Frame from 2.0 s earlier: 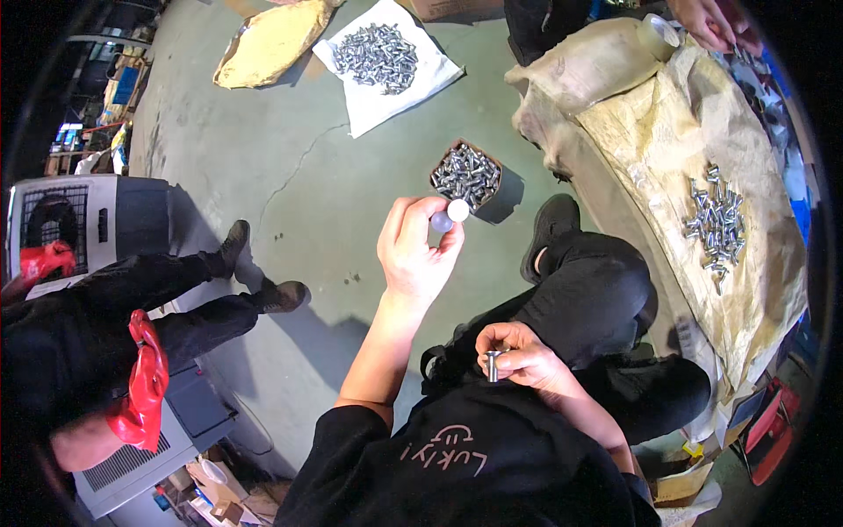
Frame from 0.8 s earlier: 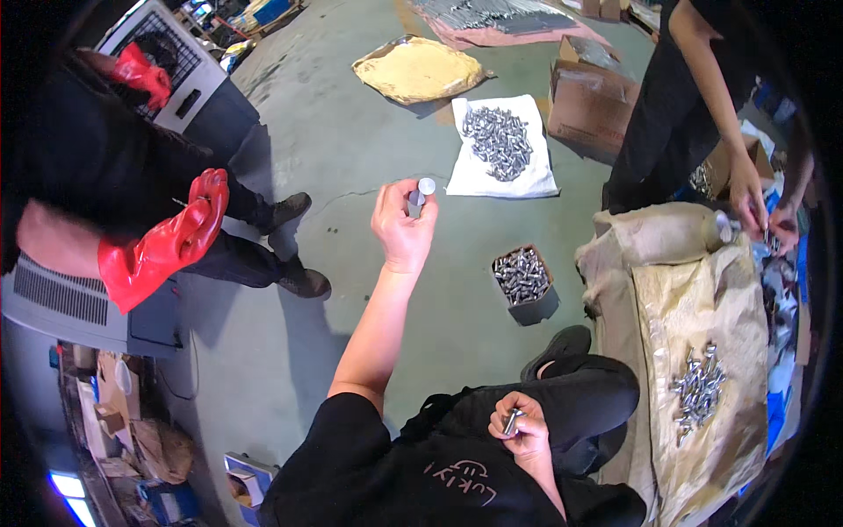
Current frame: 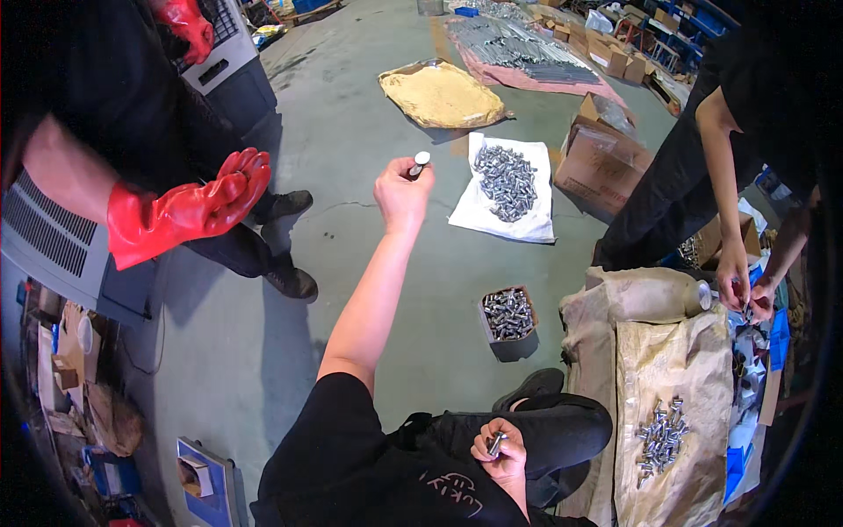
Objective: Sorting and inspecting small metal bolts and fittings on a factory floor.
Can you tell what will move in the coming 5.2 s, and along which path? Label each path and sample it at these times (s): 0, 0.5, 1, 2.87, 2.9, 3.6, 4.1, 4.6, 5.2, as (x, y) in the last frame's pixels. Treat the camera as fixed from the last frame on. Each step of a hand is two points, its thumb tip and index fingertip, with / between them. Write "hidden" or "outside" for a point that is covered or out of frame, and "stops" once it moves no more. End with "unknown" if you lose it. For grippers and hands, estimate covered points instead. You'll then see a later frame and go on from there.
short silver flanged fittings: (419, 165) (415, 165) (418, 171) (543, 285) (547, 291) (558, 322) (556, 319) (559, 313) (459, 239)
left hand: (425, 165)/(416, 165) (423, 166)/(415, 167) (429, 171)/(422, 171) (532, 286)/(539, 274) (537, 291)/(543, 280) (552, 316)/(558, 311) (551, 313)/(558, 306) (553, 307)/(559, 300) (455, 246)/(457, 230)

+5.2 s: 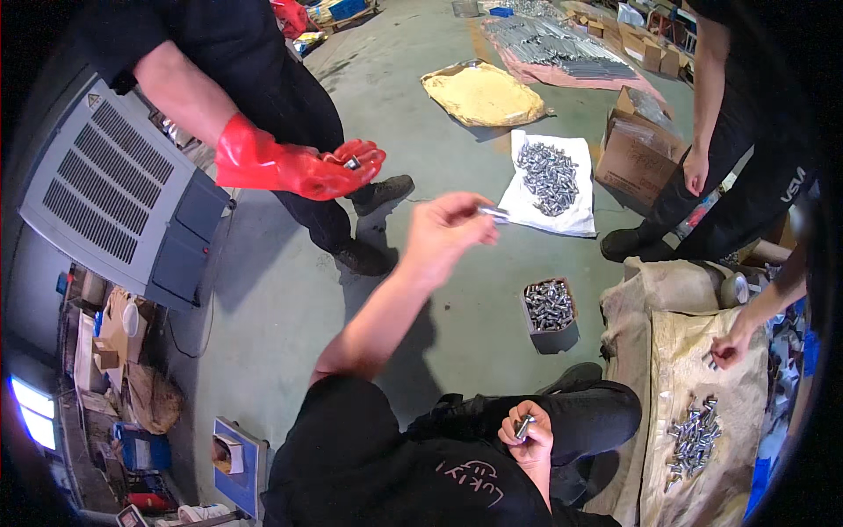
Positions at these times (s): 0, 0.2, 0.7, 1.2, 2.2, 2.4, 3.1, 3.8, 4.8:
short silver flanged fittings: (491, 212) (366, 145) hidden hidden hidden hidden hidden hidden hidden
small bunch of silver bolts: (523, 427) (526, 427) (525, 429) (511, 424) (513, 430) (524, 420) (607, 448) (599, 486) (597, 485)
left hand: (488, 218)/(490, 204) (375, 151)/(374, 137) (414, 196)/(417, 165) (523, 323)/(549, 294) (521, 325)/(517, 319) (541, 320)/(536, 322) (596, 447)/(614, 439) (595, 479)/(618, 479) (602, 456)/(613, 450)
right hand: (532, 427)/(522, 414) (535, 427)/(527, 414) (534, 429)/(524, 419) (516, 425)/(511, 414) (524, 430)/(512, 416) (533, 423)/(523, 411) (604, 444)/(615, 443) (596, 482)/(605, 481) (602, 490)/(606, 474)

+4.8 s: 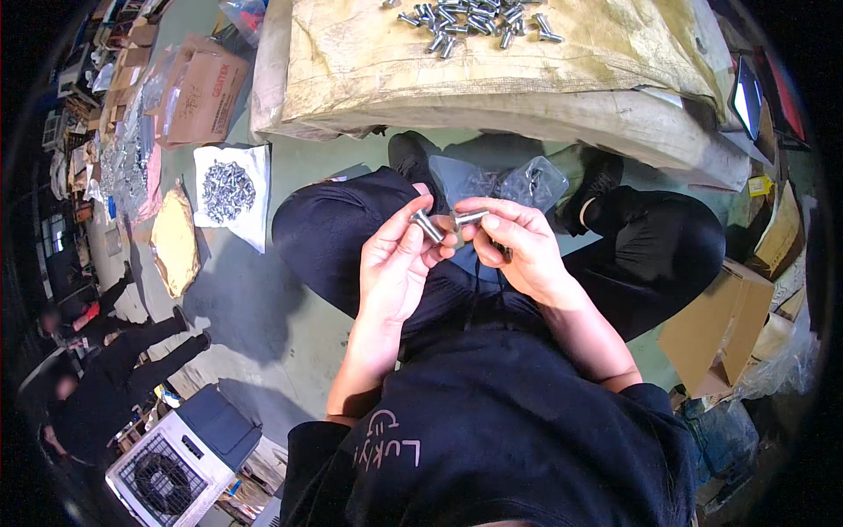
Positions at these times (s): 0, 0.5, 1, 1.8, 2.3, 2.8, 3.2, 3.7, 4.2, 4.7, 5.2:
small bunch of silver bolts: (479, 224) (478, 254) (487, 241) (492, 238) (469, 256) (477, 219) (467, 189) (455, 177) (498, 200) (518, 204) (598, 196)
single silver flanged fitting: (427, 225) (429, 223) (440, 226) (444, 227) (431, 238) (297, 238) hidden hidden hidden hidden hidden
left hand: (420, 229)/(425, 195) (418, 224)/(423, 199) (427, 234)/(420, 212) (431, 239)/(421, 214) (424, 245)/(415, 230) (297, 238)/(295, 238) (329, 239)/(324, 241) (241, 247)/(233, 231) (468, 190)/(465, 177) (489, 213)/(486, 191) (466, 181)/(457, 161)
right hand: (489, 214)/(463, 205) (467, 227)/(451, 235) (454, 236)/(444, 216) (461, 234)/(448, 212) (453, 227)/(437, 221) (474, 199)/(463, 190) (470, 184)/(459, 161) (453, 183)/(438, 143) (507, 195)/(476, 154) (579, 152)/(472, 146) (594, 158)/(583, 152)

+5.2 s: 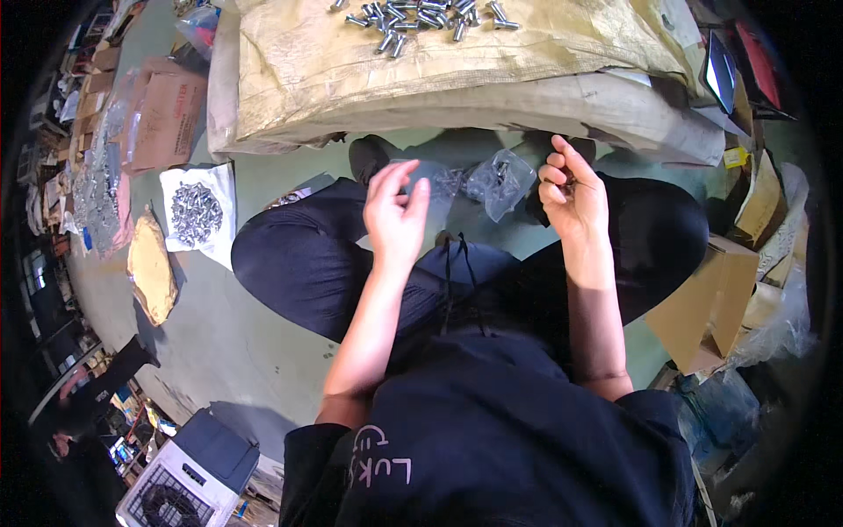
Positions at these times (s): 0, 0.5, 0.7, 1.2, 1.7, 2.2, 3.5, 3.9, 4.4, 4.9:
handful of silver bolts: hidden hidden hidden (402, 19) outside (419, 11) (405, 65) (426, 149) (331, 213) (293, 271)
single silver flanged bolt: hidden hidden hidden hidden hidden hidden (425, 55) (453, 134) (488, 173) (469, 164)
left hand: (428, 184)/(417, 163) (477, 191)/(465, 166) (475, 194)/(462, 169) (417, 48)/(382, 9) (463, 17)/outside (436, 25)/(425, 3) (390, 34)/(414, 29) (406, 105)/(439, 101) (286, 190)/(329, 183) (275, 258)/(283, 256)
right hand: (561, 148)/(549, 142) (500, 173)/(508, 162) (520, 155)/(521, 145) (521, 153)/(514, 136) (512, 192)/(497, 171) (512, 208)/(499, 195) (495, 134)/(491, 121) (461, 141)/(456, 106) (511, 152)/(486, 156) (481, 142)/(471, 159)

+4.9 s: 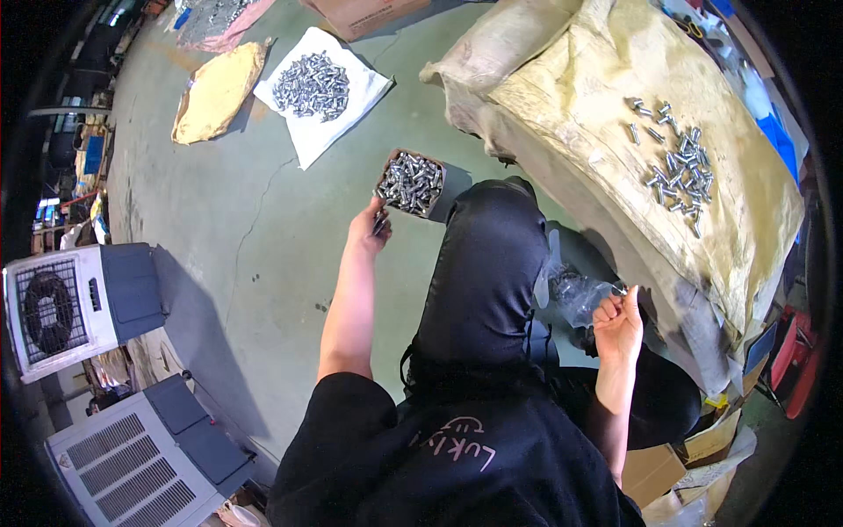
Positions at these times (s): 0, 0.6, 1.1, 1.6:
handful of silver bolts: (379, 221) (349, 233) (574, 315) (585, 324)
single silver flanged bolt: (619, 291) (588, 284) (607, 307) (606, 318)
left hand: (374, 195)/(382, 201) (342, 209)/(363, 200) (579, 304)/(597, 287) (597, 321)/(602, 299)
right hand: (638, 287)/(624, 290) (596, 287)/(595, 274) (609, 315)/(615, 299) (609, 328)/(613, 310)

